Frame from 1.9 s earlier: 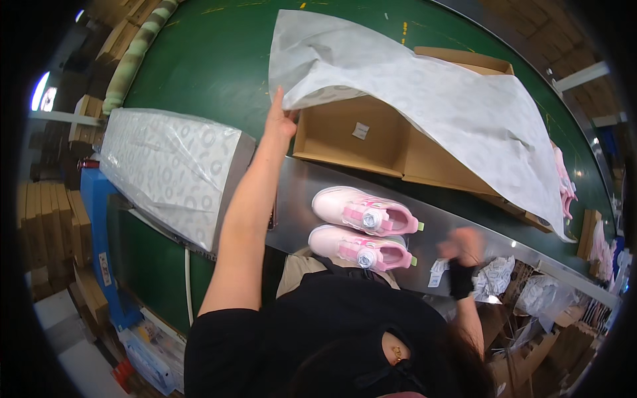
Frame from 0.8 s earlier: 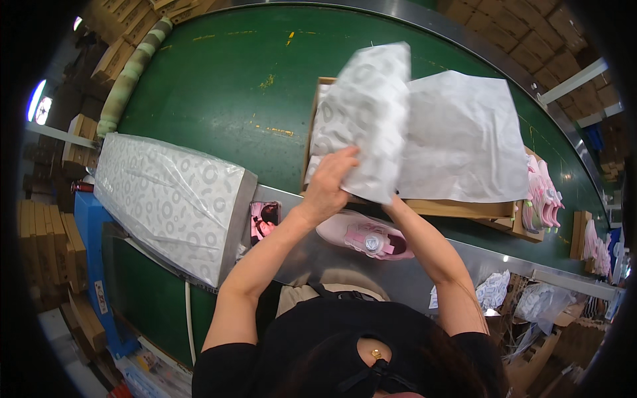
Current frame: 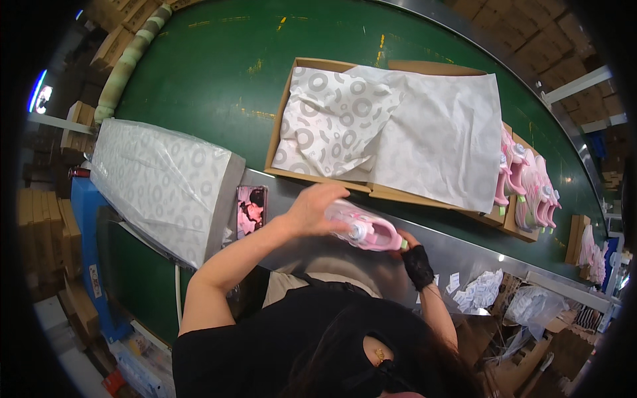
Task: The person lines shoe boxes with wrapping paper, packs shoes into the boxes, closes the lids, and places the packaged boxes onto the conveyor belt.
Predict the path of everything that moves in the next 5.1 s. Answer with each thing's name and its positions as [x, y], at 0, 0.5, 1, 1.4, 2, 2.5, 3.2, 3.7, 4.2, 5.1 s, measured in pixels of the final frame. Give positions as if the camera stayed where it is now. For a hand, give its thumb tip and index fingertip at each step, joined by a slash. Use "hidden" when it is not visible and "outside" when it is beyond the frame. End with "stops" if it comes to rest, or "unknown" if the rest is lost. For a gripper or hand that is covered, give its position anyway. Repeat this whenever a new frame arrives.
brown 361° kids shoe box: [378, 139] [378, 139] [397, 130] [348, 120] [314, 154] [122, 274] [159, 357] [159, 357] hidden hidden
brown 361° kids shoe box: [500, 194] [500, 194] [500, 194] [500, 194] [500, 194] [500, 194] [500, 194] [450, 161] [403, 163] [436, 176]
pink and white kids' sneaker: [360, 228] [339, 160] [370, 134] hidden hidden hidden hidden hidden hidden hidden
pink and white kids' sneaker: [516, 167] [516, 167] [516, 167] [516, 167] [516, 167] [516, 167] [376, 233] [368, 245] stops
pink and white kids' sneaker: [503, 171] [503, 171] [503, 171] [503, 171] [503, 171] [503, 171] [362, 270] [358, 275] stops
left hand: [349, 224]/[348, 189] [327, 189]/[319, 158] [371, 141]/[370, 148] [304, 135]/[301, 143] [249, 137]/[277, 134] [128, 306]/[143, 285] [356, 213]/[348, 194] [413, 225]/[397, 214] [343, 186]/[327, 172] [363, 207]/[357, 197]
right hand: [396, 242]/[400, 230] [380, 242]/[379, 218] [400, 193]/[410, 182] [387, 182]/[378, 158] [429, 166]/[434, 129] [479, 186]/[490, 161] [397, 283]/[405, 268] [442, 199]/[454, 170] [460, 210]/[456, 200] [442, 270]/[446, 262]

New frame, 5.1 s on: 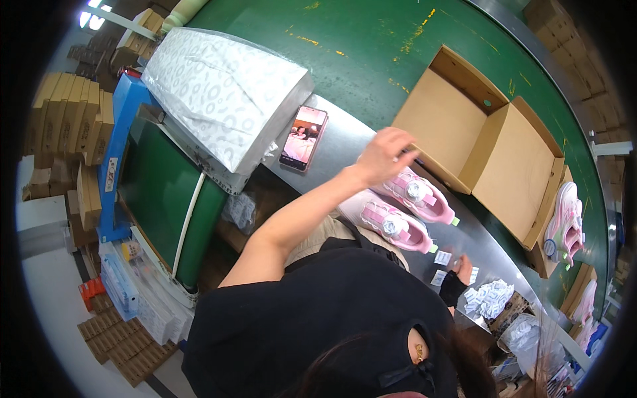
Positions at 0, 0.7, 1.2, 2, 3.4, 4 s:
brown 361° kids shoe box: [483, 142] [470, 139] [474, 141] [458, 153] stops
white patterned wrapping paper sheet: hidden [217, 95] [174, 65] [481, 108] [470, 97] [448, 119]
small white desiccant packet: [458, 265] [441, 126] [441, 126] hidden hidden hidden
left hand: [408, 152]/[406, 140] [241, 111]/[234, 105] [115, 68]/[122, 63] [443, 120]/[444, 89] [396, 108]/[401, 92] [414, 125]/[419, 113]
right hand: [458, 260]/[465, 253] [425, 167]/[427, 150] [418, 164]/[421, 148] [555, 230]/[556, 225] [397, 107]/[401, 114] [469, 200]/[477, 189]

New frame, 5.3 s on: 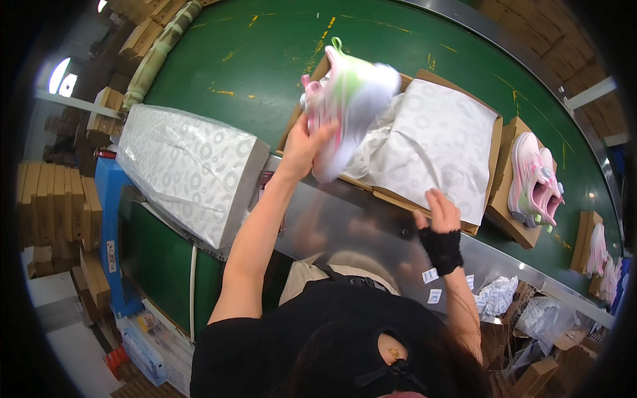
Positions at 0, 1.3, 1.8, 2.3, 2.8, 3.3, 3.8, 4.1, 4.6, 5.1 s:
brown 361° kids shoe box: [396, 149] [377, 121] [400, 196] [399, 202] [368, 172] [126, 257] [138, 286] stops
small white desiccant packet: [430, 276] [430, 276] [430, 276] [430, 276] [430, 276] [435, 273] [406, 281] [414, 274] [415, 271] [403, 246]
left hand: [332, 127]/[332, 114] [330, 109]/[339, 117] [355, 229]/[355, 216] [348, 235]/[342, 216] [256, 213]/[283, 198] [130, 300]/[145, 277] [399, 277]/[397, 262] [415, 270]/[412, 272] [407, 274]/[416, 264] [399, 251]/[399, 245]
right hand: [417, 215]/[427, 198] [430, 167]/[418, 130] [439, 265]/[431, 243] [439, 269]/[430, 250] [466, 251]/[487, 229] [437, 277]/[440, 263] [408, 278]/[415, 270] [419, 285]/[425, 275] [450, 282]/[453, 272] [505, 209]/[525, 189]

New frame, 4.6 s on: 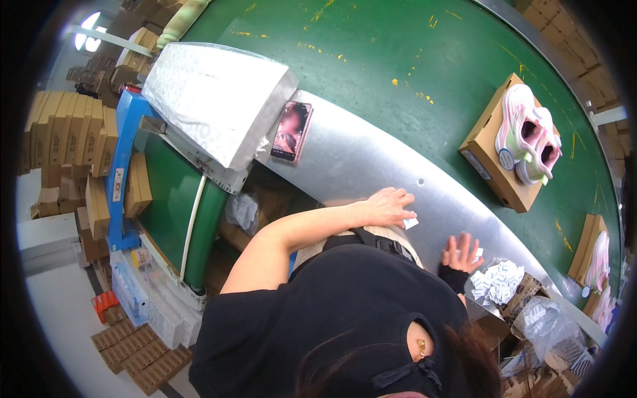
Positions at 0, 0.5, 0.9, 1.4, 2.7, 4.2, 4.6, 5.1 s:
brown 361° kids shoe box: [505, 146] [505, 146] [505, 146] [505, 146] [451, 97] [452, 88] [457, 106] [446, 110]
pink and white kids' sneaker: [543, 144] [543, 144] [522, 149] [398, 167] stops
pink and white kids' sneaker: [518, 124] [518, 124] [496, 115] [375, 199] stops
small white desiccant packet: [410, 222] [401, 191] [373, 166] [412, 147] [427, 107] [461, 110] [411, 96] hidden
left hand: [402, 225]/[413, 216] [396, 196]/[397, 190] [372, 170]/[372, 169] [411, 148]/[404, 146] [423, 111]/[422, 95] [453, 124]/[457, 106] [407, 104]/[401, 91] [360, 105]/[353, 90]
right hand: [447, 251]/[451, 238] [507, 165]/[527, 146] [502, 140]/[511, 138] [420, 224]/[421, 204] [463, 171]/[486, 148] [462, 161]/[488, 143] [530, 188]/[539, 178] [503, 213]/[494, 208]

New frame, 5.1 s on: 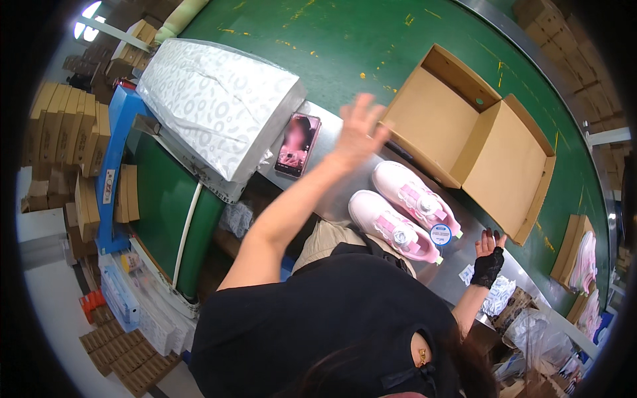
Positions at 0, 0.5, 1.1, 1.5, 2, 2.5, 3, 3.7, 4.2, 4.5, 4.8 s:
brown 361° kids shoe box: [472, 139] [472, 139] [466, 134] [429, 96] stops
white patterned wrapping paper sheet: hidden [216, 99] [205, 77] [444, 72] [460, 104] [447, 120] [463, 117] [452, 85] [450, 112] [444, 104] [444, 104]
pink and white kids' sneaker: [393, 227] [393, 227] [393, 227] [393, 227] [393, 227] [393, 227] [393, 227] [393, 227] [393, 227] [426, 200] [430, 160]
left hand: [383, 126]/[377, 108] [239, 120]/[227, 111] [165, 47]/[169, 43] [563, 106]/[541, 84] [392, 128]/[397, 101] [352, 78]/[343, 82] [383, 110]/[378, 107] [439, 134]/[443, 96] [407, 131]/[414, 109] [431, 186]/[431, 161] [407, 187]/[416, 155]
right hand: [505, 237]/[496, 230] [451, 176]/[462, 160] [410, 172]/[418, 144] [506, 137]/[529, 113] [541, 214]/[551, 211] [515, 254]/[517, 251] [427, 252]/[434, 245] [423, 138]/[427, 131] [462, 194]/[466, 185] [454, 230]/[449, 228] [459, 200]/[449, 188]

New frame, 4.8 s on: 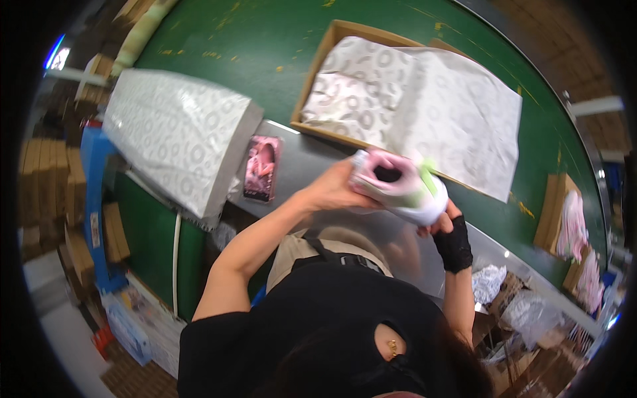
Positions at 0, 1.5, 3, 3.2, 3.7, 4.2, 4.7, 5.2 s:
brown 361° kids shoe box: [398, 104] [401, 95] [144, 277] [144, 277] hidden hidden hidden hidden
bunch of white desiccant packets: hidden hidden [473, 295] [473, 295] [481, 296] [470, 278] [463, 278] [458, 265]
left hand: [379, 207]/[387, 170] [352, 99]/[350, 105] [359, 210]/[355, 180] [358, 207]/[356, 179] [344, 201]/[342, 174] [340, 194]/[339, 168] [348, 194]/[343, 164] unknown
right hand: [436, 211]/[426, 198] [428, 160]/[419, 131] [418, 245]/[428, 232] [447, 256]/[455, 247] [467, 283]/[483, 289] [459, 264]/[469, 283] [431, 258]/[446, 267] [437, 253]/[445, 255]

